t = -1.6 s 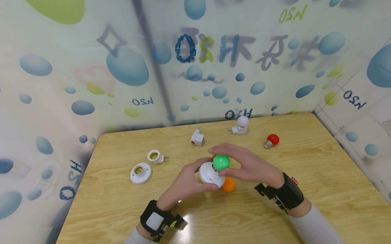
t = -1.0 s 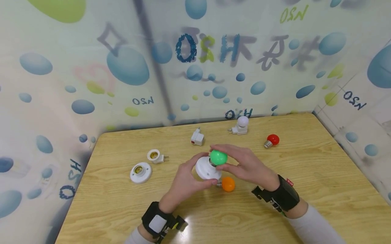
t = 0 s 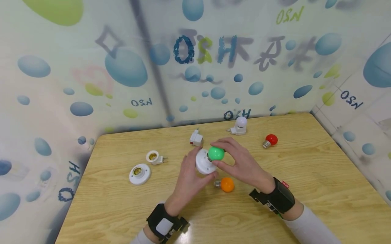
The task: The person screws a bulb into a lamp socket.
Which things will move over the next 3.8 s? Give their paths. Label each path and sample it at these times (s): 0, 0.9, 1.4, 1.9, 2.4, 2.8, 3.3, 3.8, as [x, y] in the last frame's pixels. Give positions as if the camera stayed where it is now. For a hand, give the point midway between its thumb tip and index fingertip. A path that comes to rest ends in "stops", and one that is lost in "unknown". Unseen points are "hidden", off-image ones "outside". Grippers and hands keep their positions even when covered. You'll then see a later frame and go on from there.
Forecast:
green bulb: [216, 153] [253, 126] [268, 115] [264, 117] [261, 119] stops
round white lamp socket: [205, 162] [243, 134] [259, 124] [258, 125] stops
left hand: [206, 160] [185, 156] [175, 156] [170, 158] [168, 160] [169, 159] [173, 152] [181, 141]
right hand: [209, 155] [249, 127] [263, 116] [258, 117] [255, 119] [256, 119] [264, 124] [262, 138]

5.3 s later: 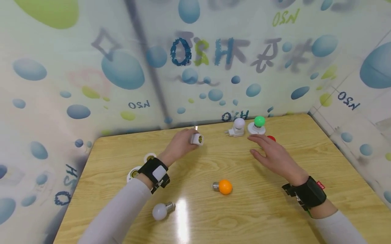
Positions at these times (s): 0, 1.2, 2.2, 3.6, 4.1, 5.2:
square white plug-in socket: [197, 139] [207, 149] [207, 162] [180, 157] [178, 155] [197, 161]
orange bulb: [224, 187] [224, 187] [224, 187] [223, 186] [226, 175] [219, 155]
left hand: [195, 140] [203, 153] [203, 162] [179, 160] [177, 157] [199, 161]
right hand: [247, 146] [208, 151] [209, 163] [217, 188] [221, 177] [213, 158]

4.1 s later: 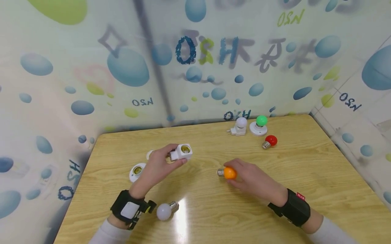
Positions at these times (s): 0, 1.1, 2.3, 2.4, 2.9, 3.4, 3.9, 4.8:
square white plug-in socket: [182, 152] [201, 158] [204, 161] [204, 161] [205, 162] [205, 162] [205, 163] [202, 161]
orange bulb: [229, 173] [223, 152] [218, 156] [218, 156] [217, 156] [217, 158] [218, 158] [215, 155]
left hand: [181, 155] [202, 159] [205, 162] [205, 162] [206, 163] [206, 163] [207, 164] [204, 162]
right hand: [223, 175] [216, 155] [212, 160] [212, 160] [214, 156] [214, 159] [213, 161] [212, 158]

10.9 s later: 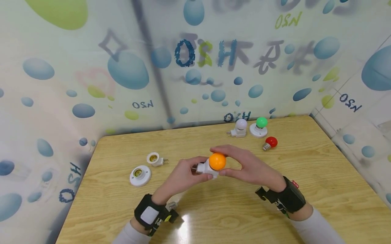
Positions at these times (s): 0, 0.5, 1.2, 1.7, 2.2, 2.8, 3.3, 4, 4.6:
square white plug-in socket: [206, 168] [205, 164] [206, 162] [205, 162] [207, 164] [204, 162] [204, 160] [210, 139] [213, 135]
orange bulb: [217, 161] [217, 159] [218, 155] [216, 155] [218, 159] [216, 157] [216, 153] [218, 132] [219, 126]
left hand: [209, 169] [209, 164] [209, 161] [209, 161] [208, 165] [206, 163] [202, 159] [182, 157] [174, 160]
right hand: [213, 163] [214, 160] [214, 156] [212, 157] [213, 162] [211, 160] [211, 156] [212, 133] [212, 127]

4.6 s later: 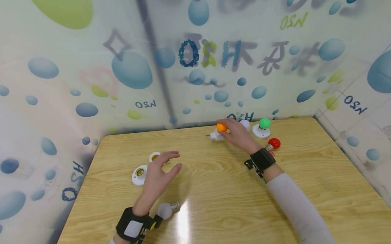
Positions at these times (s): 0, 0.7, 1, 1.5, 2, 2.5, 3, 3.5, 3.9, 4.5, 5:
round white lamp socket: [140, 176] [140, 176] [140, 176] [140, 176] [140, 176] [143, 175] [143, 174] [148, 169] [148, 168] [145, 171] [146, 172]
left hand: [177, 161] [166, 161] [159, 161] [144, 163] [139, 168] [141, 174] [141, 175] [144, 169] stops
right hand: [215, 127] [216, 127] [216, 127] [218, 134] [216, 142] [214, 150] [215, 155] [211, 161] [191, 175] [169, 197] [158, 217]

